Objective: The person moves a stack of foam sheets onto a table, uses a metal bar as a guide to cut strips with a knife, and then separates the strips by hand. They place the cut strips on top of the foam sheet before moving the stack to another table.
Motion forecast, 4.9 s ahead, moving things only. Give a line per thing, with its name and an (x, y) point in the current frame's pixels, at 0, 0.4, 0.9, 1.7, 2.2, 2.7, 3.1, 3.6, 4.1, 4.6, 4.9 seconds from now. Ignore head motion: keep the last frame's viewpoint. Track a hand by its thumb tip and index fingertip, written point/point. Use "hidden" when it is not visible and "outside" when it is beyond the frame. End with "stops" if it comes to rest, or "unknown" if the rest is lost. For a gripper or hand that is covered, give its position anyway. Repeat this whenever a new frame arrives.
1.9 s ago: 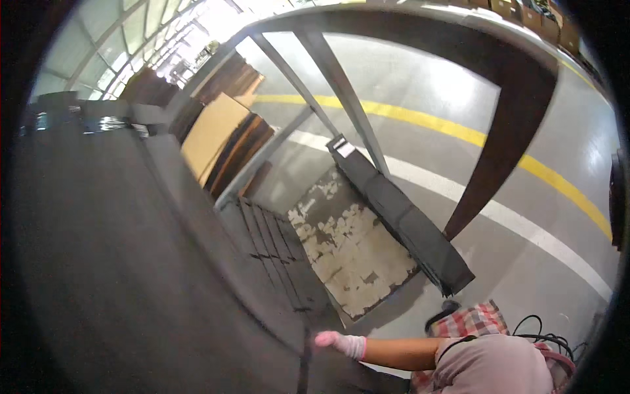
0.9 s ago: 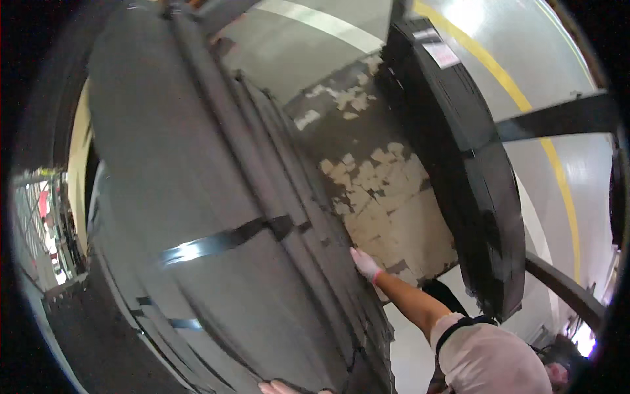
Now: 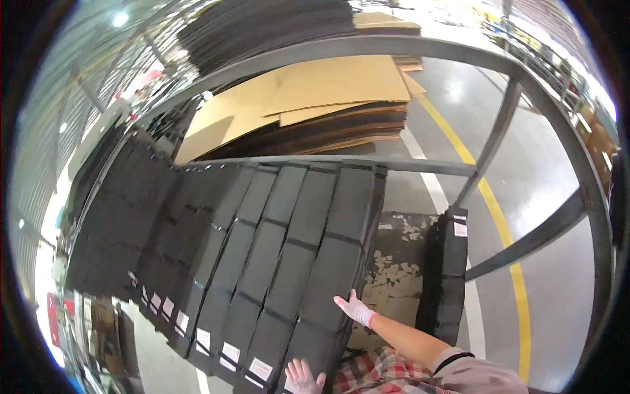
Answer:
taped bundle of black foam strips: (323, 281) (316, 304) (327, 310) hidden hidden hidden hidden hidden hidden hidden hidden
left hand: (324, 374)/(303, 361) outside outside unknown
right hand: (334, 300)/(354, 290) (331, 305)/(352, 297) (311, 347)/(323, 338) outside/(212, 389) (157, 373)/(160, 368) (171, 326)/(179, 321) (119, 313)/(122, 310) (131, 292)/(135, 291) (105, 269)/(108, 267) (116, 257)/(118, 256) (109, 250)/(111, 249)

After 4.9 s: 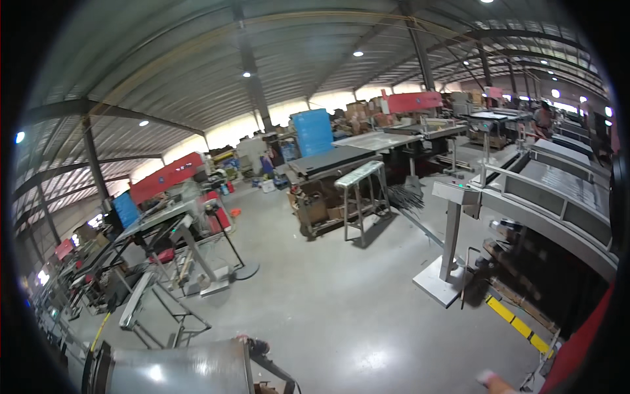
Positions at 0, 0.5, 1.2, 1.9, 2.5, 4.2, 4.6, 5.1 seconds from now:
left hand: outside (290, 316)/(291, 318) (215, 312)/(217, 313) (130, 332)/(136, 337) (137, 338)/(142, 341) (89, 319)/(90, 320) (92, 329)/(92, 329) (74, 316)/(75, 318)
right hand: (469, 381)/(471, 378) (329, 315)/(333, 316) (234, 274)/(238, 275) (163, 288)/(166, 292) (140, 298)/(141, 301) (132, 305)/(135, 306) (92, 299)/(94, 301) (99, 300)/(102, 301)

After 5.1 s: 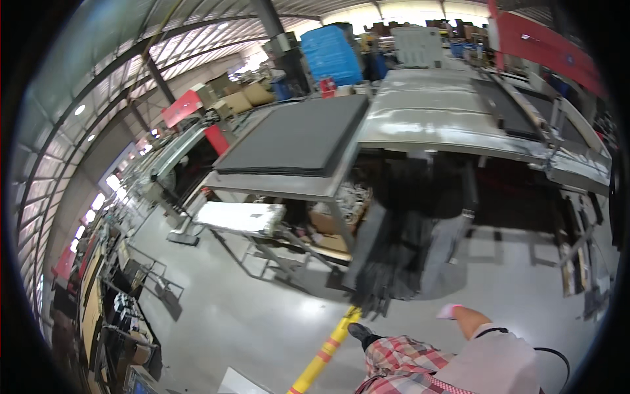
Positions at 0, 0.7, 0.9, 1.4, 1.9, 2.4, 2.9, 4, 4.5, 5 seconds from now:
foil-wrapped bench: (239, 217) (239, 217) (239, 217) (240, 230) (235, 249) (239, 276) hidden hidden hidden hidden
rusty metal bar: (246, 135) (246, 135) (246, 135) (246, 135) (246, 135) (246, 135) (246, 135) (238, 133) (318, 109) (367, 119)
left hand: outside (254, 365)/(260, 366) (218, 326)/(222, 329) (231, 237)/(230, 250) (217, 229)/(226, 234) (228, 225)/(233, 222) (221, 179)/(225, 172) (203, 186)/(206, 184) (241, 150)/(242, 154) (251, 141)/(250, 148)
right hand: (431, 319)/(436, 318) (220, 253)/(223, 251) (241, 219)/(246, 214) (271, 215)/(280, 219) (267, 270)/(273, 277) (231, 286)/(236, 293) (223, 193)/(226, 188) (230, 136)/(232, 141) (305, 117)/(315, 115) (355, 126)/(367, 125)

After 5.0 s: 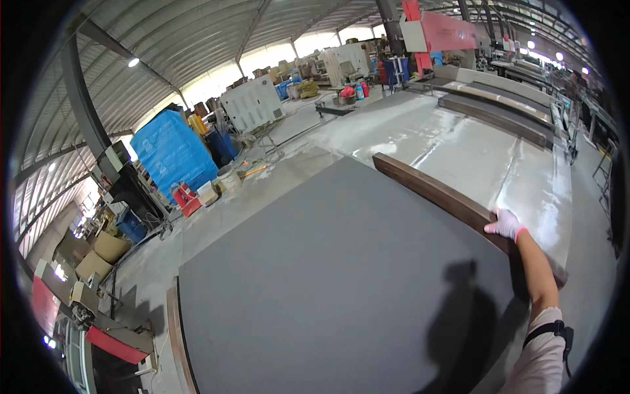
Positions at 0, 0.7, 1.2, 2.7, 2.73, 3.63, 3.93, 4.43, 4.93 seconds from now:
long knife: hidden hidden outside outside outside (528, 301) (518, 298) (531, 320) (523, 328)
rusty metal bar: (458, 205) (413, 199) (472, 251) stops
stack of dark gray foam sheets: (335, 286) (323, 314) (335, 324) stops
right hand: (487, 229)/(493, 214) (457, 234)/(468, 225) outside outside outside (534, 315)/(534, 307) (530, 315)/(529, 305) (537, 327)/(538, 321) (532, 331)/(533, 331)

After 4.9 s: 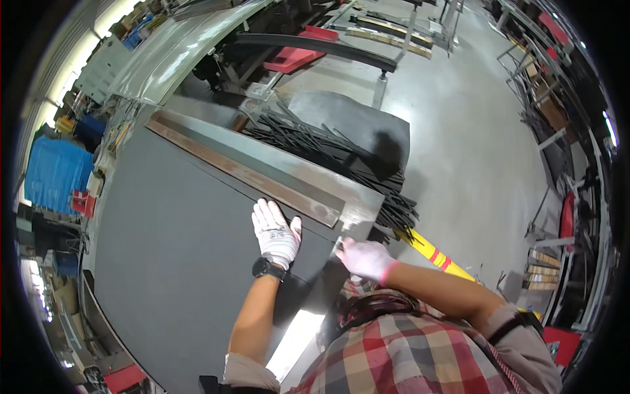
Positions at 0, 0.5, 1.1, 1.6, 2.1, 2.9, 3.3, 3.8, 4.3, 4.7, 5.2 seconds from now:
long knife: (339, 244) (343, 258) (368, 265) (201, 313) stops
thin black foam offcut strips: (281, 207) (281, 207) (281, 207) (281, 207) (281, 207) (499, 252) hidden hidden hidden hidden hidden
left hand: (296, 220)/(270, 202) (283, 222)/(258, 204) (282, 220)/(258, 201) (277, 220)/(261, 200) (272, 220)/(255, 199) (258, 233)/(242, 211) (252, 267)/(244, 250) (274, 283)/(275, 266) (276, 285)/(276, 270) (280, 283)/(278, 261) (280, 278)/(279, 260)
right hand: (341, 255)/(354, 250) (348, 264)/(357, 259) (380, 276)/(392, 272) (318, 205)/(331, 200) (308, 223)/(313, 225) (457, 236)/(455, 241) (378, 210)/(382, 198) (315, 252)/(322, 236) stops

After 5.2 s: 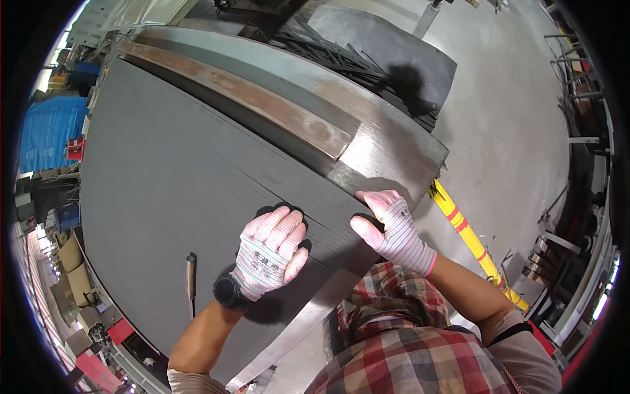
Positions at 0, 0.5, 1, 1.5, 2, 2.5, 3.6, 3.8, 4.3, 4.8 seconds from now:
rusty metal bar: (239, 93) (239, 93) (239, 93) (239, 93) (239, 93) (188, 72) hidden hidden hidden hidden
left hand: (301, 250)/(304, 226) (306, 237)/(309, 213) (310, 233)/(319, 199) (316, 227)/(322, 195) (338, 211)/(333, 177) (343, 210)/(341, 178) (348, 170)/(345, 139) (448, 139)/(450, 112) (535, 106)/(531, 91) (563, 86)/(561, 82)
right hand: (355, 223)/(363, 196) (354, 221)/(362, 194) (352, 221)/(360, 195) (353, 216)/(360, 192) (364, 153)/(367, 127) (308, 119)/(302, 101) (277, 237)/(274, 223) (477, 198)/(464, 193) (598, 131)/(590, 116) unknown

